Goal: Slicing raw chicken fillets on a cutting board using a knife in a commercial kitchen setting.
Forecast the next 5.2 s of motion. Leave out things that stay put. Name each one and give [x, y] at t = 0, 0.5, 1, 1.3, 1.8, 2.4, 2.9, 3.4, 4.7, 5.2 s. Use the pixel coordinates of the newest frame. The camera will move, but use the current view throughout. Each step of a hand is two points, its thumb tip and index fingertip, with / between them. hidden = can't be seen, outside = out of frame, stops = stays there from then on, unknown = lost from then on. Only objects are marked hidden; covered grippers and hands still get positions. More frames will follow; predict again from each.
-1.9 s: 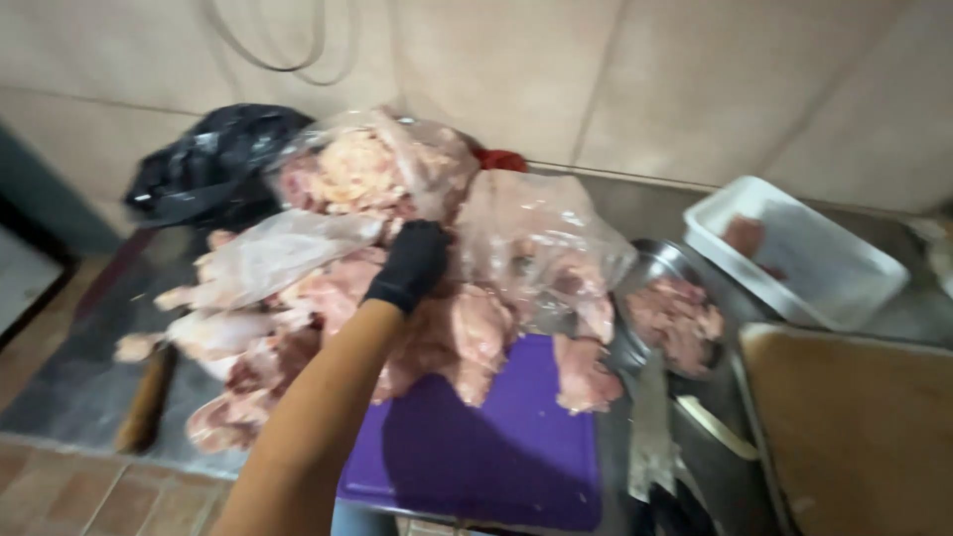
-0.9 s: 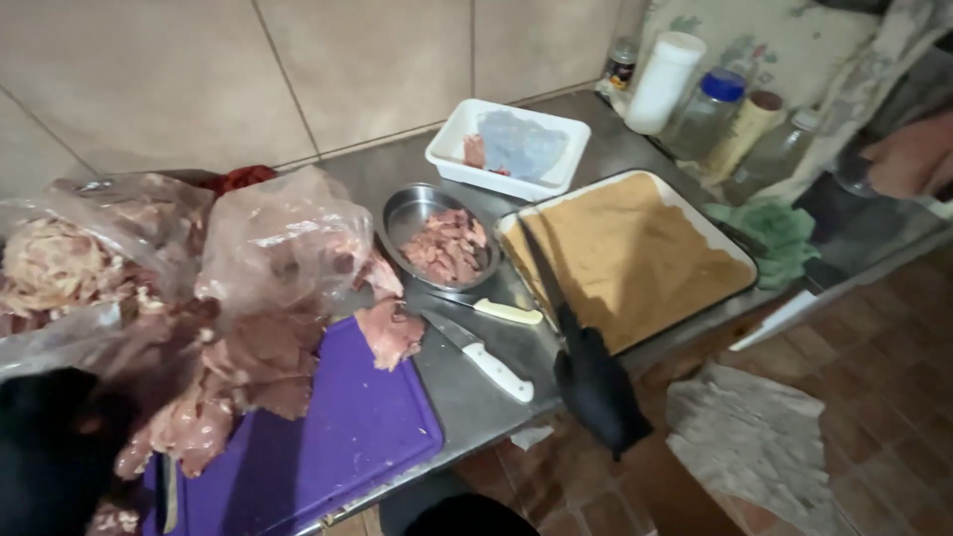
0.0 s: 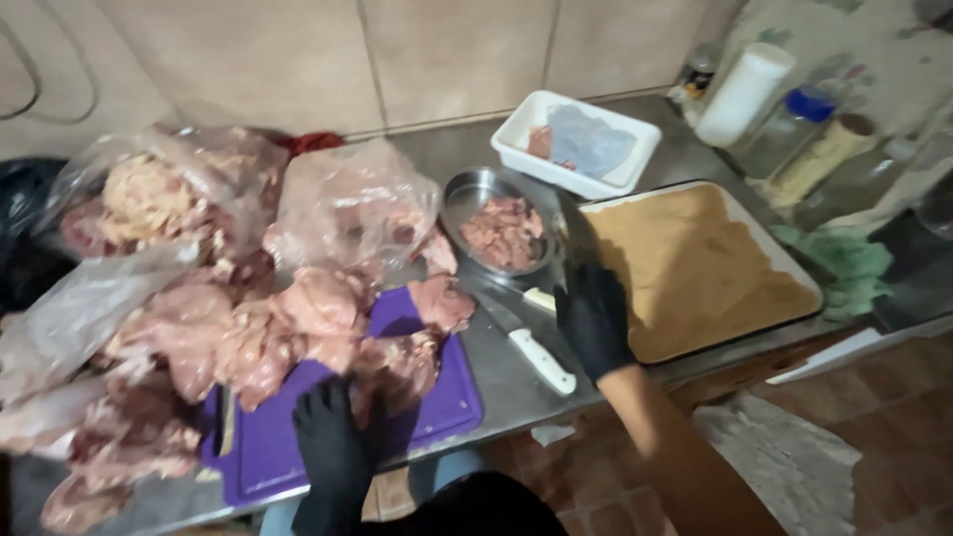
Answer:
white-handled boning knife: [520, 337] [533, 369] [466, 403] [447, 415] [418, 433] [440, 427] [495, 316] [409, 410] [432, 367] [461, 386]
bony chicken breast carcass: [393, 374] [399, 364] [399, 367] [397, 364] [380, 363] [372, 374] [358, 389] [354, 382] [305, 426] [320, 416]
small chicken trimming: hidden hidden hidden hidden hidden hidden [418, 362] [418, 362] [418, 362] [446, 334]
left hand: [381, 403]/[361, 386] [398, 367]/[389, 374] [401, 364]/[395, 367] [398, 364]/[391, 366] [391, 370]/[384, 370] [369, 401]/[373, 395] [361, 379]/[350, 378] [356, 386]/[352, 392] [373, 424]/[353, 397] [419, 272]/[446, 269]
right hand: [554, 293]/[569, 276] [528, 378]/[531, 351] [475, 403]/[450, 374] [458, 416]/[444, 402] [423, 424]/[419, 405] [443, 413]/[425, 393] [493, 312]/[492, 304] [408, 406]/[412, 381] [453, 389]/[440, 357] [477, 402]/[470, 400]

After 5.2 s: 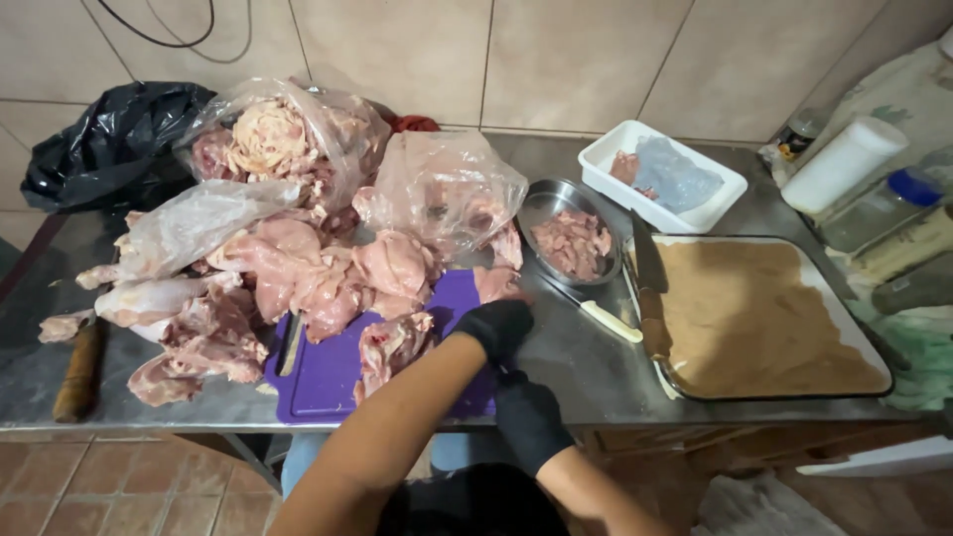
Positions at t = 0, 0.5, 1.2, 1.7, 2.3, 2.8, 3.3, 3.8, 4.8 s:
white-handled boning knife: [502, 372] [498, 373] [505, 372] [491, 361] [298, 118] [358, 201] [487, 350] [477, 365] [456, 393]
bony chicken breast carcass: [390, 351] [390, 351] [390, 351] [399, 343] [371, 345] [371, 345] [412, 335] [431, 340] [419, 339]
small chicken trimming: [499, 320] [520, 309] [548, 198] stops
left hand: [480, 262]/[507, 265] [530, 300]/[530, 300] [479, 336]/[465, 291] [417, 355]/[394, 307] [285, 343]/[234, 322] [273, 365]/[241, 338] [414, 351]/[407, 349] [423, 316]/[438, 312] [378, 309]/[418, 331]
right hand: [511, 393]/[504, 389] [507, 394]/[490, 362] [513, 384]/[502, 350] [498, 366]/[496, 367] [314, 148]/[297, 118] [374, 218]/[355, 183] [498, 367]/[488, 335] [502, 409]/[473, 360] [459, 402]/[442, 367]

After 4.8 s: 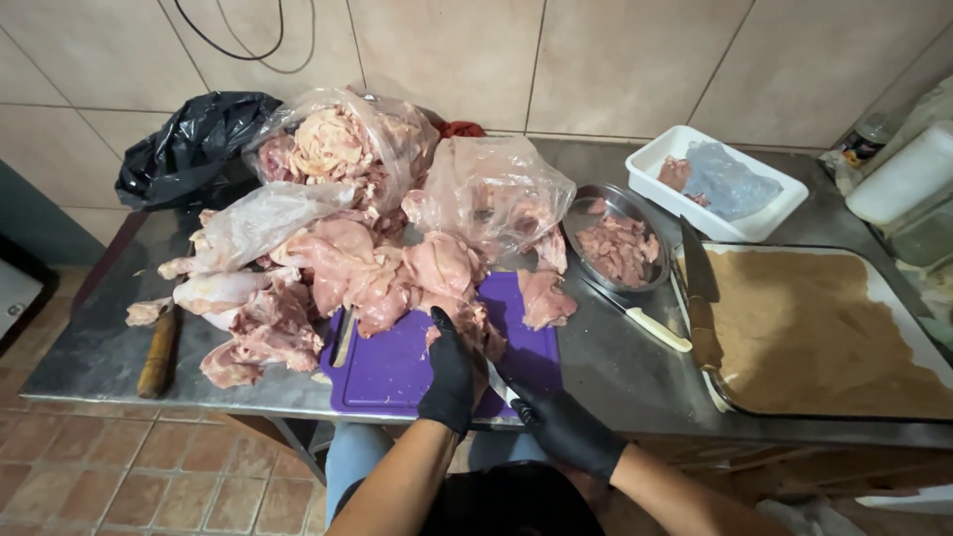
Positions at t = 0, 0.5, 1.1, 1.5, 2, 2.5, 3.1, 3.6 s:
white-handled boning knife: [509, 395] [501, 399] [523, 316] [613, 278] [631, 336] [631, 297] [581, 396] [551, 400]
bony chicken breast carcass: [471, 339] [470, 345] [467, 361] [467, 361] [474, 367] [522, 355] stops
left hand: [434, 309]/[472, 331] [409, 321]/[465, 314] [404, 346]/[412, 350] [407, 368]/[399, 343] [462, 370]/[498, 350] [526, 332]/[500, 325] [506, 371]/[506, 341] [503, 370]/[499, 350]
right hand: [512, 403]/[495, 368] [508, 410]/[489, 377] [531, 326]/[519, 296] [614, 288]/[604, 279] [630, 337]/[633, 333] [631, 321]/[635, 296] [601, 408]/[591, 373] [570, 420]/[555, 382]

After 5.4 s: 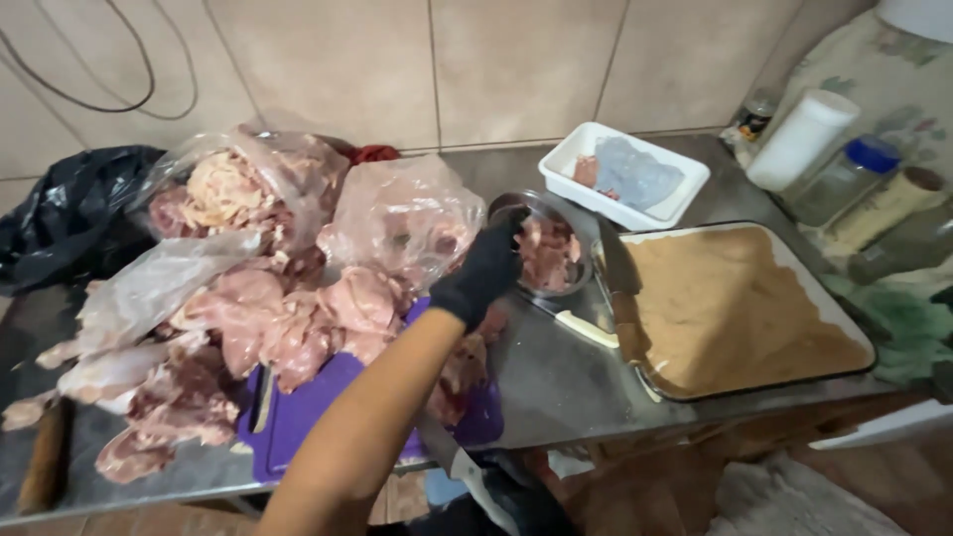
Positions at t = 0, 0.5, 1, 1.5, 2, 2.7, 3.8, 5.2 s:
white-handled boning knife: hidden [522, 448] [505, 437] [475, 419] [438, 393] [481, 436] [443, 419] [463, 440]
bony chicken breast carcass: [462, 375] [450, 392] [424, 374] [421, 369] [423, 384] [416, 379] [427, 388] [426, 392]
left hand: [524, 254]/[525, 224] [456, 421]/[436, 353] [409, 417]/[413, 398] [415, 370]/[404, 361] [408, 380]/[399, 372] [400, 371]/[384, 385] [403, 385]/[391, 386] [424, 436]/[402, 364]

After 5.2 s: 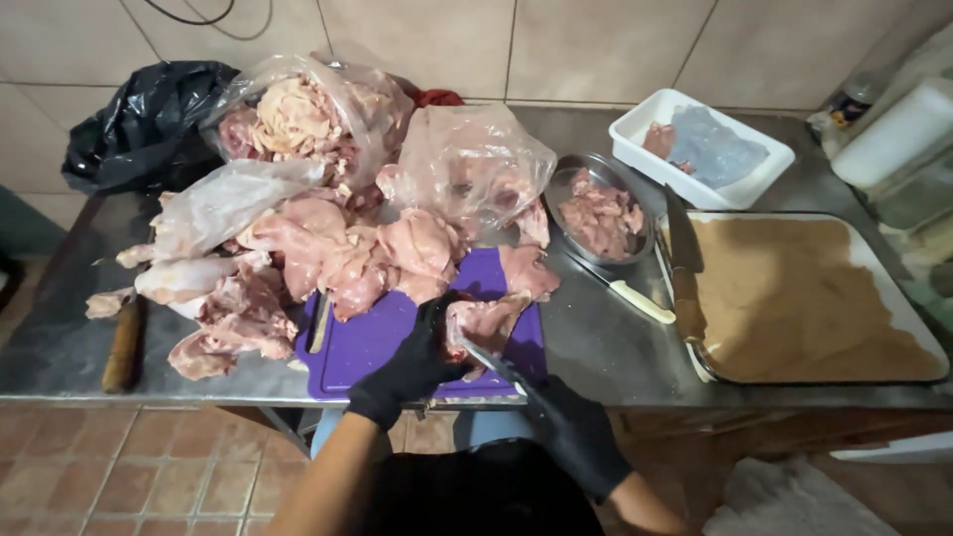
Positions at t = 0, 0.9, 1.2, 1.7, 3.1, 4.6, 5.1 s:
white-handled boning knife: [514, 378] [502, 338] [501, 331] [525, 332] [516, 356] [610, 287] [521, 379]
bony chicken breast carcass: [481, 329] [454, 329] [450, 332] [432, 333] [446, 356] [429, 320] [467, 331]
left hand: [479, 368]/[465, 298] [457, 347]/[428, 293] [448, 351]/[428, 292] [423, 331]/[421, 296] [421, 330]/[440, 326] [426, 315]/[404, 280] [463, 320]/[458, 294]
right hand: [545, 412]/[521, 371] [520, 356]/[506, 335] [518, 345]/[505, 333] [539, 353]/[524, 317] [535, 379]/[497, 335] [605, 302]/[608, 289] [568, 395]/[535, 372]

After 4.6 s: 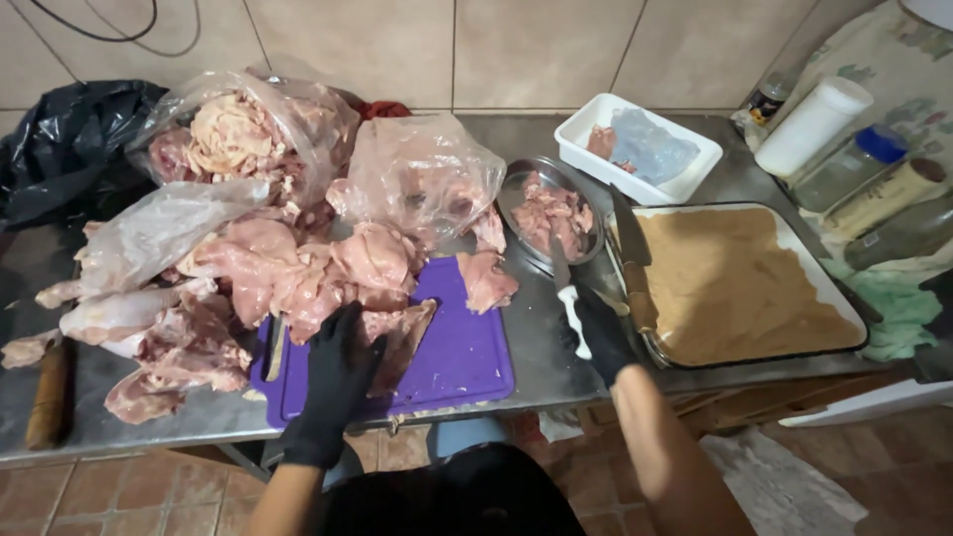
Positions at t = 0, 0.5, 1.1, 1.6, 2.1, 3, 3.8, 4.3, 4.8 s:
white-handled boning knife: [567, 293] [489, 394] [472, 349] [471, 383] [468, 428] [567, 263] [470, 404] [465, 382] [481, 342]
bony chicken breast carcass: [390, 342] [430, 349] [439, 348] [445, 346] [428, 338] [398, 342] [412, 349] [407, 355] [378, 372]
left hand: [387, 338]/[361, 303] [426, 339]/[419, 313] [438, 344]/[431, 319] [441, 331]/[425, 314] [422, 331]/[413, 325] [423, 363]/[378, 323] [430, 375]/[387, 345] [422, 370]/[379, 337] [380, 395]/[350, 332]
right hand: [564, 308]/[566, 295] [535, 405]/[501, 386] [492, 357]/[455, 361] [508, 412]/[456, 389] [479, 432]/[465, 408] [566, 290]/[564, 260] [480, 420]/[474, 385] [475, 393]/[458, 360] [485, 349]/[486, 339]

